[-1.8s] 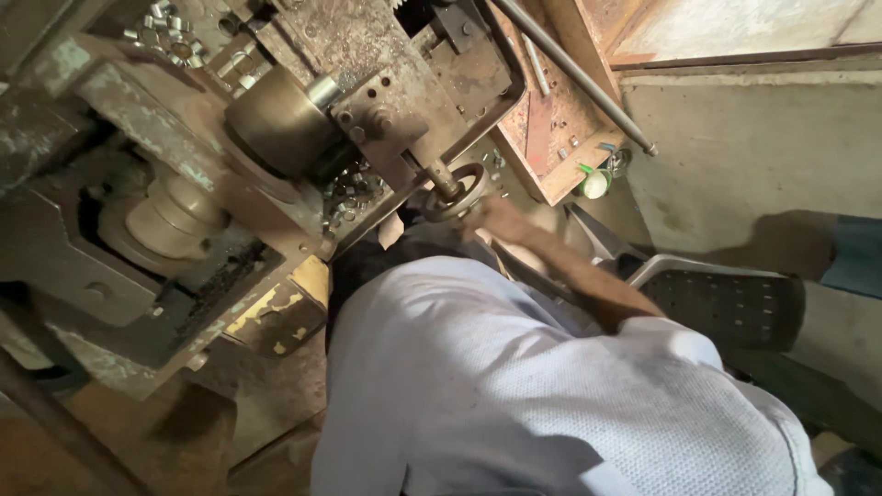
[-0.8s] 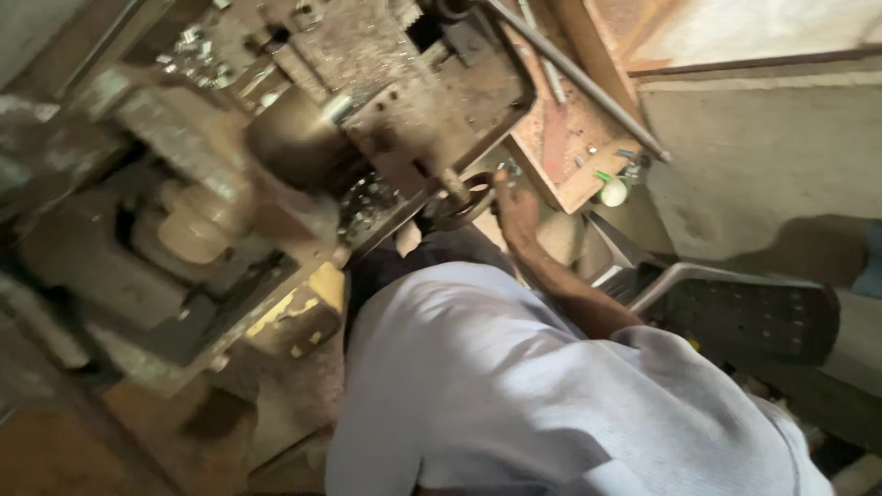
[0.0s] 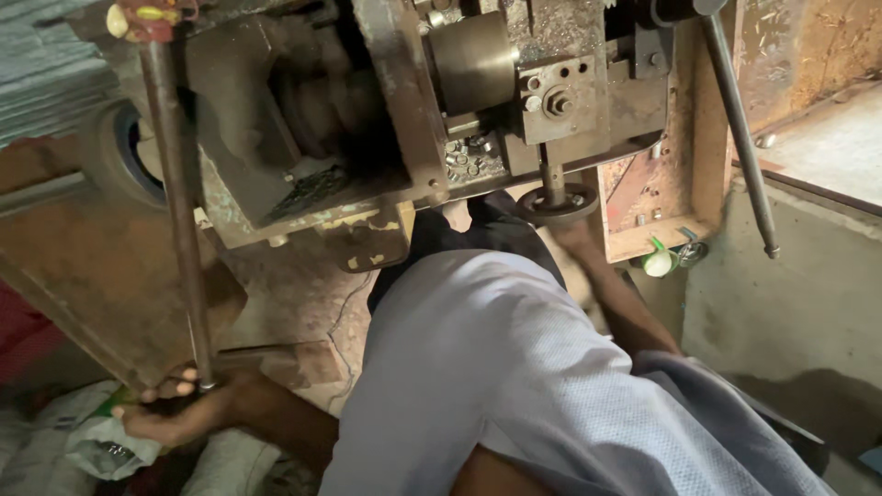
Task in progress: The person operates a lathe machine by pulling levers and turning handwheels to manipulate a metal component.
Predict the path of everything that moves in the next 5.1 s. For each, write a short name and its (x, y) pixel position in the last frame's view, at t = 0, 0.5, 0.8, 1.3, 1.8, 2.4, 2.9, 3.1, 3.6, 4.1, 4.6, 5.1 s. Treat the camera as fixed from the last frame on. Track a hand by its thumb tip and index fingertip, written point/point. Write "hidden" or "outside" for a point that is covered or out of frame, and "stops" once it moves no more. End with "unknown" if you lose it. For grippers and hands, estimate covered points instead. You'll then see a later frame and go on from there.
round metal handwheel: (557, 204) (523, 192) (518, 190) (520, 194) (520, 194) (523, 194) (526, 191) (521, 191) (523, 194) (517, 198) (521, 198) (525, 198)
long rusty brown lever: (178, 200) (159, 250) (140, 252) (144, 253) (139, 256) (145, 254) (146, 255) (146, 259) (148, 256) (145, 260) (148, 262) (155, 261)
left hand: (126, 425)/(142, 392) (141, 473)/(172, 433) (101, 481)/(134, 440) (124, 482)/(136, 433) (130, 465)/(102, 452) (126, 476)/(140, 434) (119, 473)/(141, 435) (175, 418)/(137, 462) (106, 478)/(140, 436) (143, 462)/(111, 457) (162, 463)/(119, 450) (137, 490)/(115, 440)
right hand: (536, 204)/(537, 195) (520, 197)/(521, 194) (494, 225)/(491, 220) (514, 209)/(516, 226) (574, 174)/(548, 203) (541, 190)/(529, 212) (525, 223)/(524, 229) (505, 200)/(505, 189) (539, 198)/(529, 190) (560, 181)/(531, 187) (574, 173)/(555, 213) (518, 203)/(516, 201)

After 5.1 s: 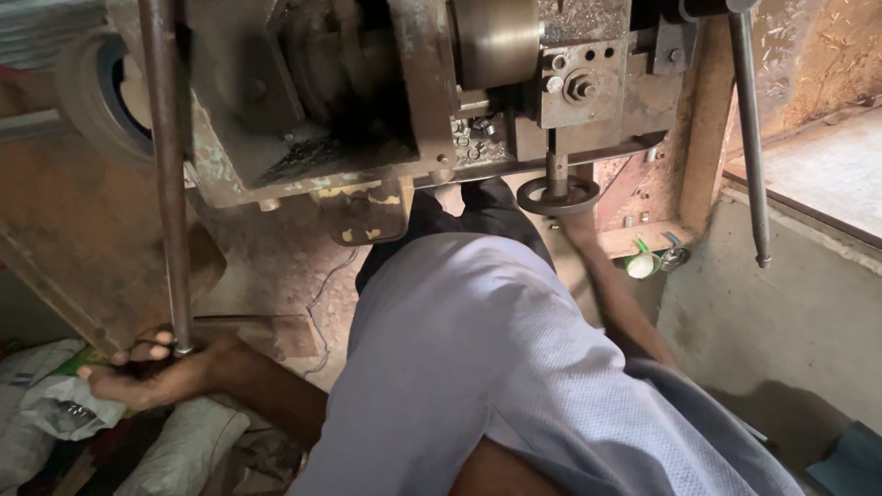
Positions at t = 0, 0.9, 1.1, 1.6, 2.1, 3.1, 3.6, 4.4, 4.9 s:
left hand: (112, 408)/(93, 351) (104, 387)/(101, 353) (91, 401)/(114, 359) (89, 394)/(125, 358) (130, 375)/(86, 367) (169, 351)/(118, 367) (130, 364)/(103, 366) (100, 405)/(119, 356) (140, 349)/(91, 368)
right hand: (551, 200)/(547, 197) (559, 218)/(561, 201) (532, 203)/(539, 191) (615, 187)/(577, 184) (622, 185)/(585, 214) (527, 201)/(530, 192) (550, 206)/(532, 211) (620, 180)/(584, 208) (558, 192)/(554, 192)

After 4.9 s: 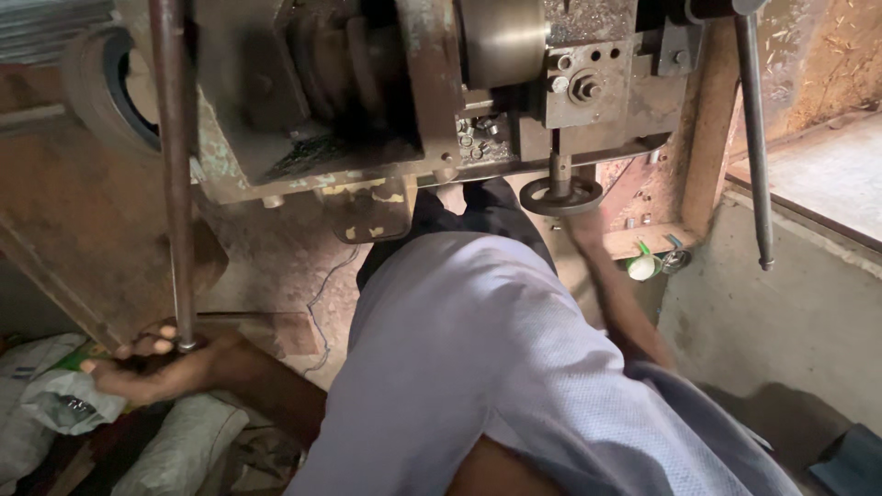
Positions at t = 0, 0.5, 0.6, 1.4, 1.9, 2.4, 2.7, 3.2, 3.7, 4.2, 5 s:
left hand: (144, 345)/(95, 363) (112, 379)/(122, 341) (177, 349)/(125, 371) (142, 377)/(98, 356) (130, 365)/(102, 354) (141, 336)/(90, 357) (148, 338)/(97, 371) (128, 362)/(125, 345) (96, 391)/(122, 346) (111, 380)/(102, 348) (162, 354)/(98, 353)
right hand: (562, 196)/(557, 195) (560, 209)/(549, 192) (539, 204)/(538, 194) (606, 190)/(573, 186) (625, 189)/(585, 201) (525, 207)/(533, 194) (570, 216)/(561, 223) (528, 206)/(534, 202) (531, 225)/(527, 223) (619, 190)/(580, 193) (543, 194)/(542, 192)

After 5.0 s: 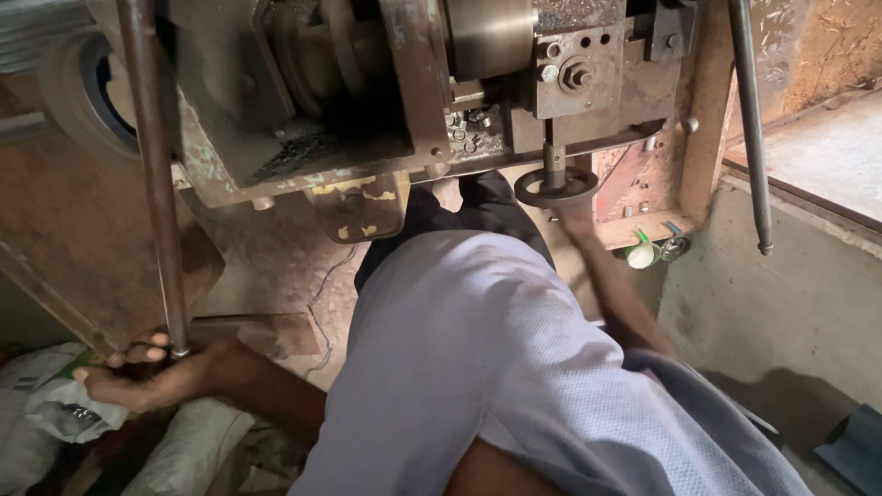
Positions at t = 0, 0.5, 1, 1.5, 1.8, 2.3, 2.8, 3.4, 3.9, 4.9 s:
long rusty brown lever: (157, 171) (177, 170) (167, 173) stops
left hand: (160, 360)/(97, 361) (154, 353)/(110, 370) (98, 396)/(109, 353) (117, 376)/(110, 352) (120, 383)/(114, 352) (114, 376)/(131, 348) (115, 400)/(98, 350) (84, 392)/(119, 355) (91, 396)/(118, 352) (124, 370)/(97, 367)
right hand: (541, 189)/(540, 187) (551, 200)/(535, 186) (546, 195)/(547, 176) (612, 180)/(579, 174) (620, 179)/(584, 184) (569, 191)/(559, 194) (533, 213)/(528, 215) (576, 210)/(571, 224) (604, 182)/(572, 178) (516, 197)/(518, 199)

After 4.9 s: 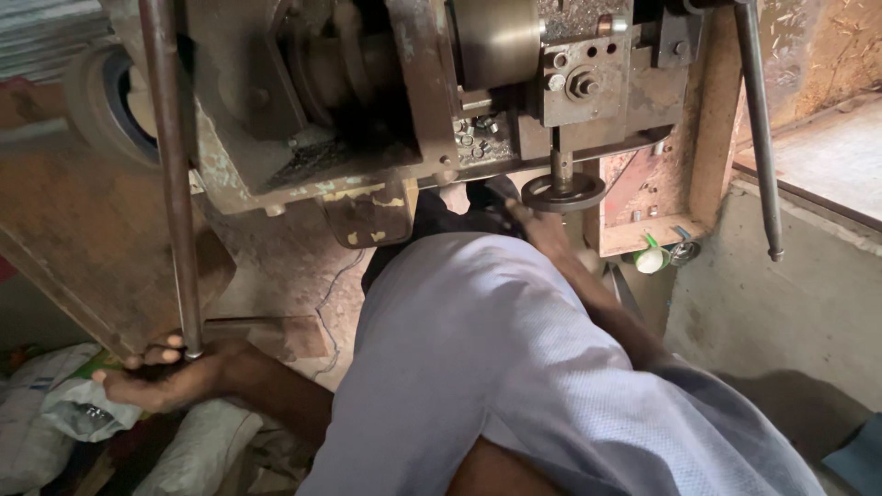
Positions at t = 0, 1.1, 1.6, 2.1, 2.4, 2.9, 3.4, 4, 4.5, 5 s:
left hand: (132, 369)/(105, 367) (134, 356)/(125, 356) (107, 396)/(126, 357) (137, 390)/(139, 353) (169, 341)/(122, 356) (132, 388)/(116, 377) (153, 352)/(118, 366) (113, 375)/(124, 353) (120, 378)/(135, 354) (151, 342)/(107, 379)
right hand: (520, 197)/(522, 200) (577, 194)/(575, 182) (619, 186)/(581, 183) (631, 175)/(590, 194) (547, 204)/(540, 199) (526, 218)/(519, 207) (557, 218)/(558, 204) (615, 187)/(581, 182) (629, 177)/(588, 197) (544, 198)/(541, 189)

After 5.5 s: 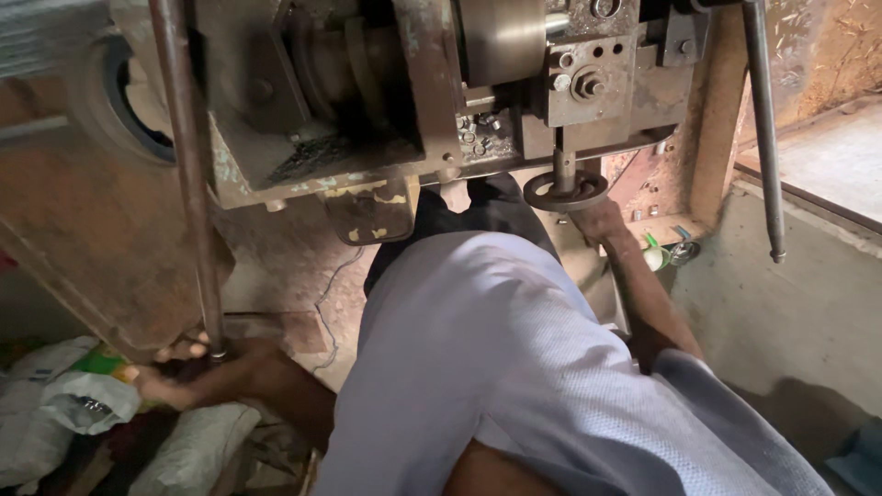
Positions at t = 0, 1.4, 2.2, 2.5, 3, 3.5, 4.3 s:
left hand: (185, 333)/(128, 373) (165, 345)/(142, 351) (173, 341)/(131, 372) (190, 335)/(139, 373) (128, 358)/(124, 345) (134, 372)/(119, 350) (118, 383)/(129, 349)
right hand: (559, 200)/(554, 191) (640, 183)/(605, 211) (587, 210)/(574, 215) (554, 193)/(550, 192) (584, 194)/(576, 188) (617, 182)/(586, 180) (517, 210)/(509, 184)

